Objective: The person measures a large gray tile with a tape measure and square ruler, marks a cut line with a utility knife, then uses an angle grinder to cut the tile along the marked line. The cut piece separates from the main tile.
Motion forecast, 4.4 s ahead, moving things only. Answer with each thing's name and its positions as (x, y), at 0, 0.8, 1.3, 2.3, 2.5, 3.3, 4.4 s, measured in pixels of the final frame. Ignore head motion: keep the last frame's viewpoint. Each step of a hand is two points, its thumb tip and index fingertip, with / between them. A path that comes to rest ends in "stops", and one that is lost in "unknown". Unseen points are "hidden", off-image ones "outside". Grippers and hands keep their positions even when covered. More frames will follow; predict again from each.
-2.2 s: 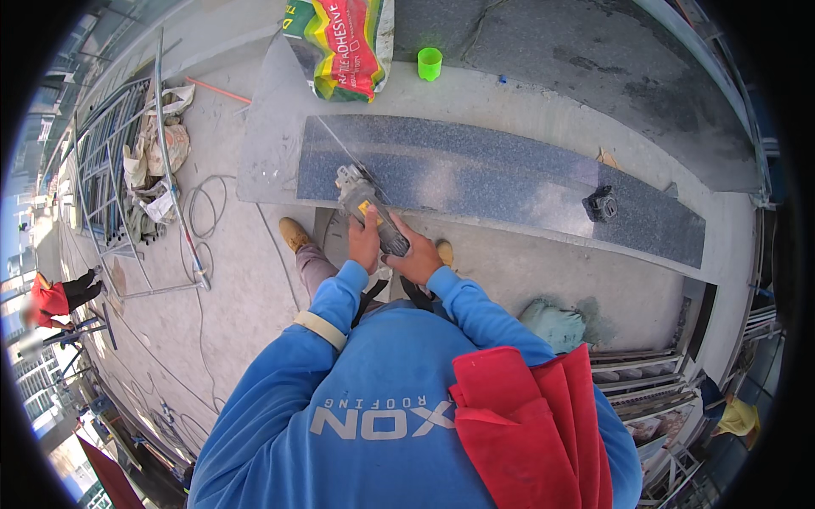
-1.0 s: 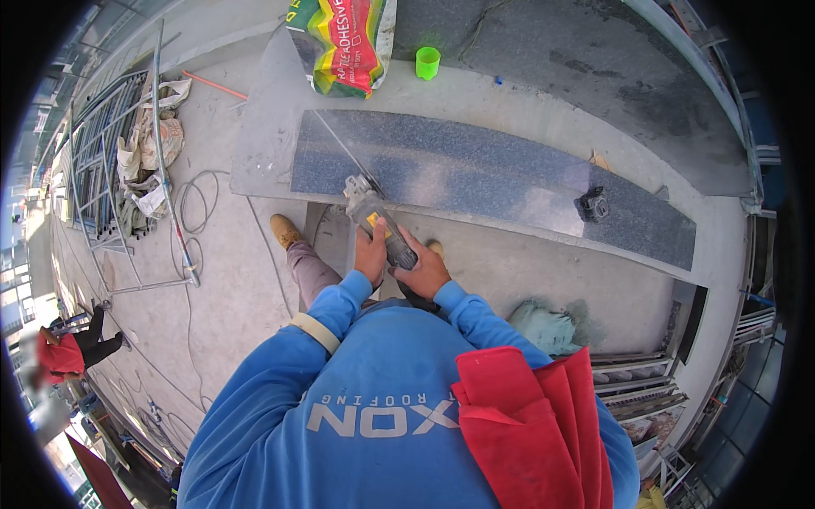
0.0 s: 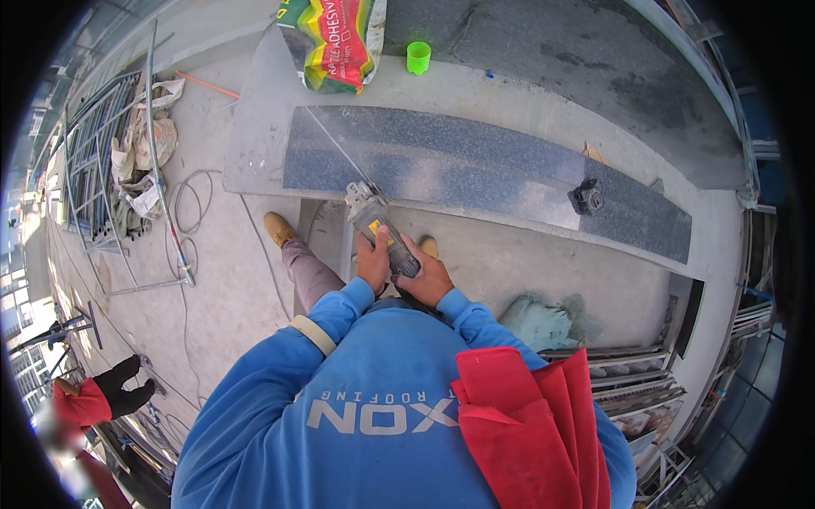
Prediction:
gray angle grinder with yellow label: (376, 227) (378, 226) (356, 202) (313, 152) (300, 143) (283, 126) (294, 141)
left hand: (380, 227)/(377, 224) (382, 227)/(379, 225) (361, 202)/(358, 203) (315, 151)/(316, 159) (303, 142)/(307, 147) (282, 126)/(292, 132) (302, 136)/(304, 142)
right hand: (396, 280)/(405, 232) (397, 278)/(405, 231) (376, 256)/(384, 210) (325, 199)/(338, 155) (314, 190)/(327, 149) (289, 169)/(301, 126) (302, 186)/(316, 142)

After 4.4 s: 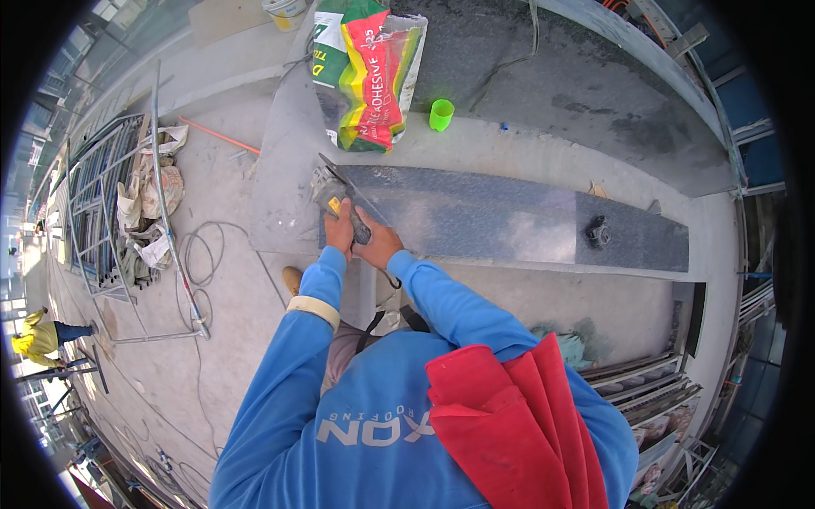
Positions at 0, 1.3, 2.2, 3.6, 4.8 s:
gray angle grinder with yellow label: (337, 204) (345, 204) (350, 208) (353, 214) (345, 200)
left hand: (344, 199)/(342, 203) (349, 200)/(344, 204) (354, 204)/(355, 212) (353, 210)/(355, 217) (347, 196)/(350, 205)
right hand: (353, 250)/(360, 206) (363, 249)/(369, 206) (370, 253)/(375, 211) (376, 260)/(378, 218) (364, 245)/(368, 203)

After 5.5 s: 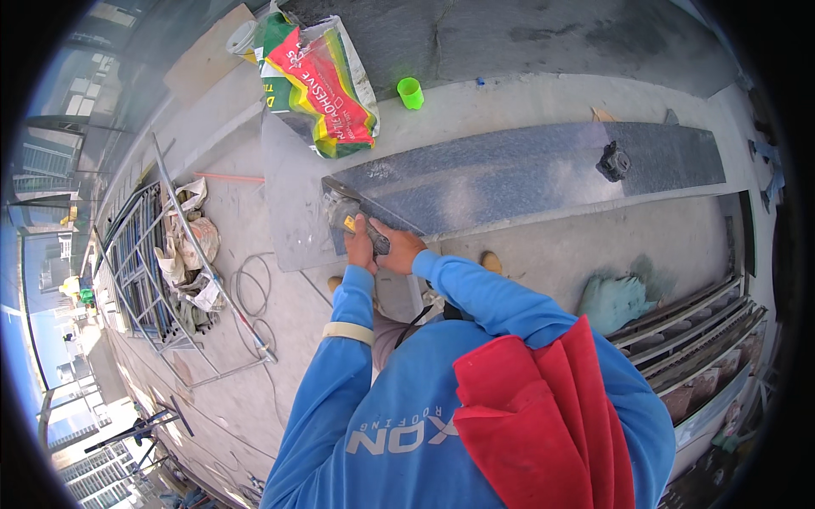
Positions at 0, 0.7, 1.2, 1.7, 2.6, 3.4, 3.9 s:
gray angle grinder with yellow label: (353, 221) (341, 212) (339, 206) (357, 222) (350, 220) (336, 210) (352, 222)
left hand: (356, 216)/(358, 222) (344, 208)/(349, 213) (340, 201)/(349, 207) (359, 217)/(361, 222) (355, 213)/(356, 223) (340, 205)/(344, 210) (358, 217)/(355, 220)
right hand: (379, 264)/(375, 218) (365, 251)/(361, 209) (361, 244)/(358, 203) (384, 262)/(379, 220) (376, 259)/(372, 215) (360, 248)/(357, 204) (376, 262)/(371, 215)

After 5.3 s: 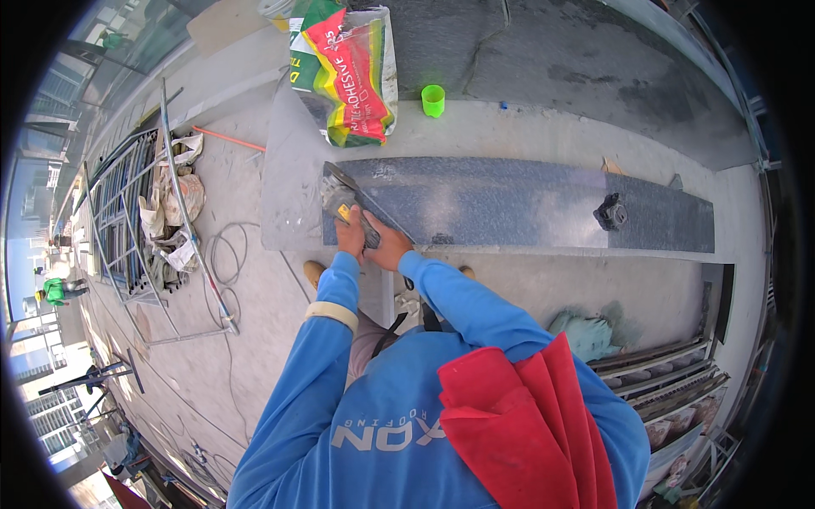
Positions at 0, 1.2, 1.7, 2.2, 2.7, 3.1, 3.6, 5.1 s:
gray angle grinder with yellow label: (346, 211) (356, 221) (357, 226) (357, 222) (361, 229) (358, 224) (359, 228) (342, 219)
left hand: (352, 207)/(346, 210) (363, 218)/(357, 221) (363, 224)/(361, 226) (364, 220)/(358, 224) (367, 226)/(364, 230) (365, 222)/(359, 226) (367, 224)/(361, 230) (355, 215)/(343, 225)
right hand: (366, 254)/(368, 210) (377, 267)/(381, 220) (377, 273)/(381, 226) (377, 268)/(381, 222) (381, 275)/(385, 229) (378, 270)/(383, 224) (380, 275)/(384, 229) (358, 264)/(366, 220)

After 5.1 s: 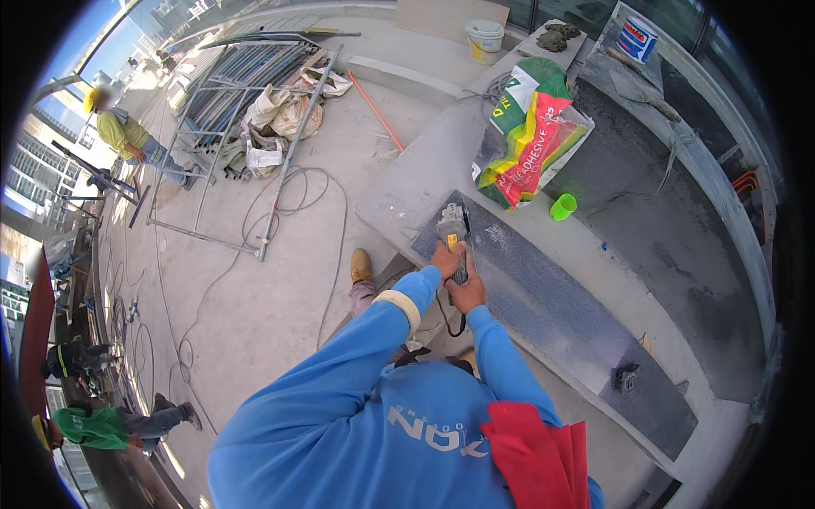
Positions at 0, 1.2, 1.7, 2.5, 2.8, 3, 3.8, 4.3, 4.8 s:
gray angle grinder with yellow label: (453, 239) (463, 257) (462, 249) (468, 270) (467, 265) (465, 262) (466, 260) (468, 277) (467, 276)
left hand: (465, 244)/(445, 245) (472, 260)/(455, 259) (471, 250)/(454, 252) (473, 271)/(461, 272) (472, 265)/(462, 267) (470, 263)/(458, 262) (470, 261)/(458, 259) (470, 279)/(458, 280) (472, 278)/(457, 279)
right hand: (445, 280)/(470, 254) (455, 300)/(480, 270) (456, 290)/(479, 261) (464, 315)/(487, 284) (462, 308)/(485, 278) (460, 305)/(484, 274) (463, 305)/(485, 274) (465, 322)/(488, 291) (463, 321)/(487, 291)

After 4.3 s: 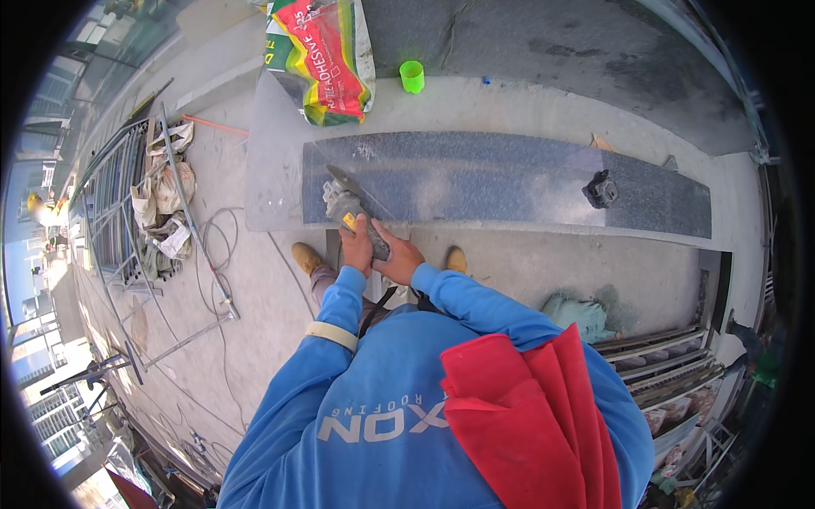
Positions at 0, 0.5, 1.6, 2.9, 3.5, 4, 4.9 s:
gray angle grinder with yellow label: (352, 219) (349, 219) (343, 208) (352, 217) (351, 210) (333, 190) (353, 222)
left hand: (357, 217)/(353, 223) (357, 216)/(351, 223) (347, 204)/(343, 210) (357, 215)/(353, 220) (356, 209)/(348, 214) (340, 192)/(335, 197) (361, 218)/(353, 222)
right hand: (373, 266)/(376, 219) (371, 266)/(375, 219) (363, 255)/(366, 207) (374, 265)/(377, 218) (372, 257)/(376, 209) (354, 239)/(357, 192) (374, 268)/(378, 219)

